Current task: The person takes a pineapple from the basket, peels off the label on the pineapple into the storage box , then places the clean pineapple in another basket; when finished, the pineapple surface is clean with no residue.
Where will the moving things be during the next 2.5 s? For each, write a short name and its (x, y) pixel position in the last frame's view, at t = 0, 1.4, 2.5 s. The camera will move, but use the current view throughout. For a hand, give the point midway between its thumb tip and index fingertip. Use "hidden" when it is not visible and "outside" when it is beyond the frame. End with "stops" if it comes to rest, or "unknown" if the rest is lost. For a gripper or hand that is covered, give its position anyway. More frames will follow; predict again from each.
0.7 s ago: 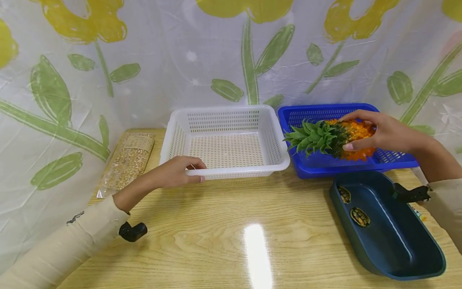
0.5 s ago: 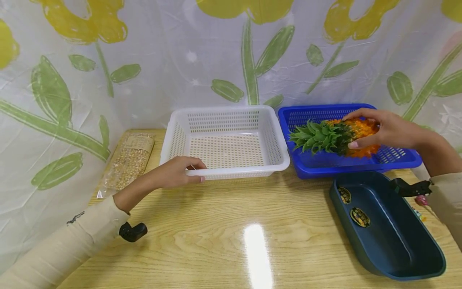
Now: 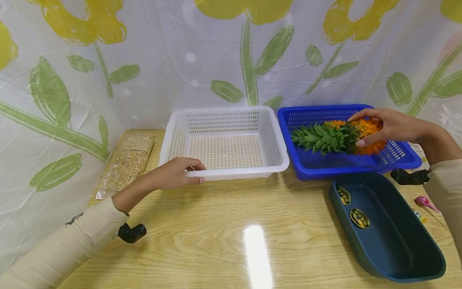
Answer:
orange pineapple with green leaves: (349, 139) (345, 153) (345, 155)
right hand: (345, 132) (336, 145) (336, 146)

